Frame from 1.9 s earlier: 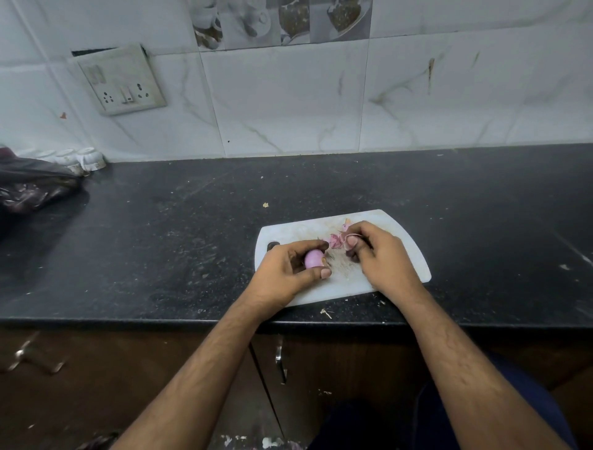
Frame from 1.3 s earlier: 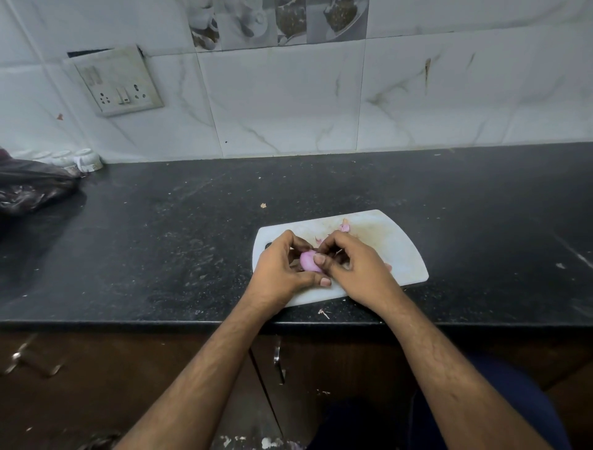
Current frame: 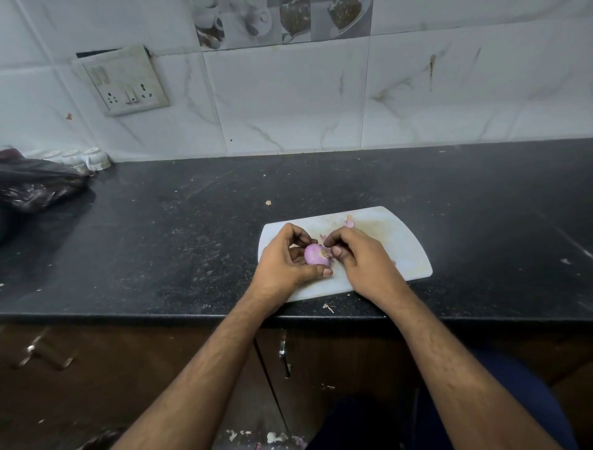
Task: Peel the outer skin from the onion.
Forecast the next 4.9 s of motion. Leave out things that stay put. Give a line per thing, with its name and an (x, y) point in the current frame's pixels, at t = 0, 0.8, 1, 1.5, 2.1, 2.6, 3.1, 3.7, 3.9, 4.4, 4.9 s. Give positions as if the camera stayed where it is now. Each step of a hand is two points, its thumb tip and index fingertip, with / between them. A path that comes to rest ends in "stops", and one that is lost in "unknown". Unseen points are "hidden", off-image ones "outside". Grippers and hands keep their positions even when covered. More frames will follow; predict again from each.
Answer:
left hand: (328, 275)/(306, 246) (330, 269)/(307, 244) (327, 261)/(310, 241) (330, 263)/(320, 239) (323, 242)/(325, 239) (327, 249)/(327, 230) (334, 267)/(321, 236) (338, 272)/(321, 245) (340, 267)/(331, 239) (335, 269)/(317, 243) (335, 271)/(312, 245)
right hand: (337, 246)/(330, 246) (347, 233)/(342, 234) (333, 242)/(327, 239) (327, 247)/(326, 250) (332, 241)/(322, 233) (331, 242)/(324, 233) (321, 249)/(326, 245) (325, 246)/(325, 245) (330, 245)/(327, 249) (337, 241)/(332, 245) (323, 245)/(325, 246)

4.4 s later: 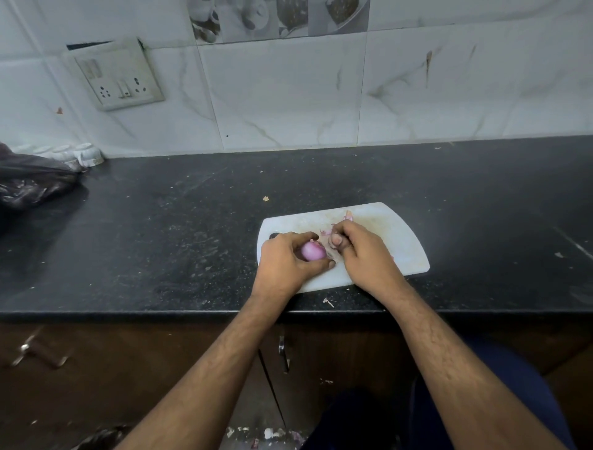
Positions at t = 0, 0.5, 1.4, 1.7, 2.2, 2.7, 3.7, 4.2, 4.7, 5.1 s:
small red onion: (313, 251) (315, 249) (316, 248) (313, 248) (316, 249) (316, 248) (315, 248) (304, 234) (293, 234) (264, 225)
pink onion skins: (332, 229) (332, 229) (332, 229) (332, 229) (332, 229) (332, 229) (332, 229) (332, 229) (332, 229) (296, 230)
left hand: (334, 263)/(316, 238) (334, 266)/(311, 240) (335, 263)/(313, 247) (333, 262)/(311, 246) (334, 263)/(313, 248) (334, 263)/(312, 247) (336, 262)/(313, 246) (317, 243)/(308, 221) (297, 242)/(295, 226) (266, 222)/(261, 215)
right hand: (337, 236)/(332, 240) (323, 240)/(325, 241) (339, 239)/(327, 232) (317, 241)/(319, 238) (324, 236)/(322, 242) (335, 228)/(325, 232) (323, 235)/(323, 236) (343, 233)/(328, 223) (362, 204)/(362, 202) (303, 225)/(298, 234)

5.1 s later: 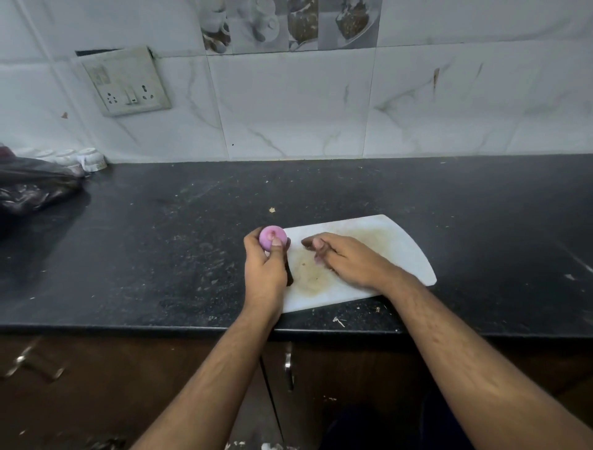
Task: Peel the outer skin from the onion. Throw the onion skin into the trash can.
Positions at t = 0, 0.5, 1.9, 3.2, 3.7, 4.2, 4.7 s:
small red onion: (272, 238) (287, 230) (327, 250) stops
pink onion skins: (321, 257) hidden (395, 305) hidden hidden hidden hidden
left hand: (275, 236)/(269, 229) (292, 231)/(285, 221) (340, 256)/(318, 215) (397, 286)/(381, 247) (420, 290)/(406, 265) (398, 317)/(414, 299) (338, 330)/(337, 318)
right hand: (313, 241)/(307, 248) (305, 274)/(294, 268) (348, 295)/(350, 289) (416, 234)/(403, 242) (437, 231)/(420, 236) (424, 232)/(412, 243) (395, 280)/(377, 281)

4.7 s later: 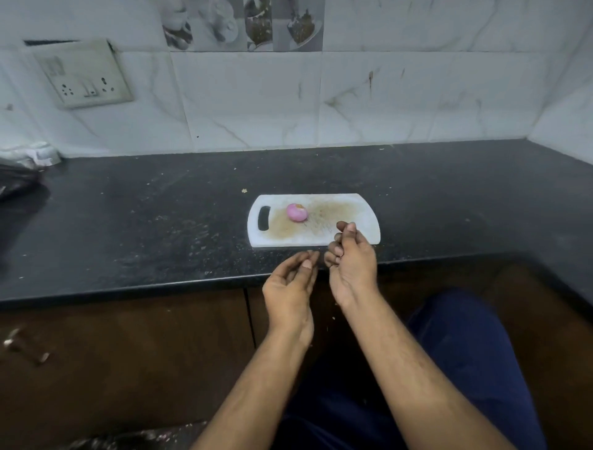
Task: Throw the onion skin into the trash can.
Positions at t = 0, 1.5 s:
left hand: (312, 267)/(310, 258) outside
right hand: (350, 226)/(338, 227) (54, 399)/(25, 437)

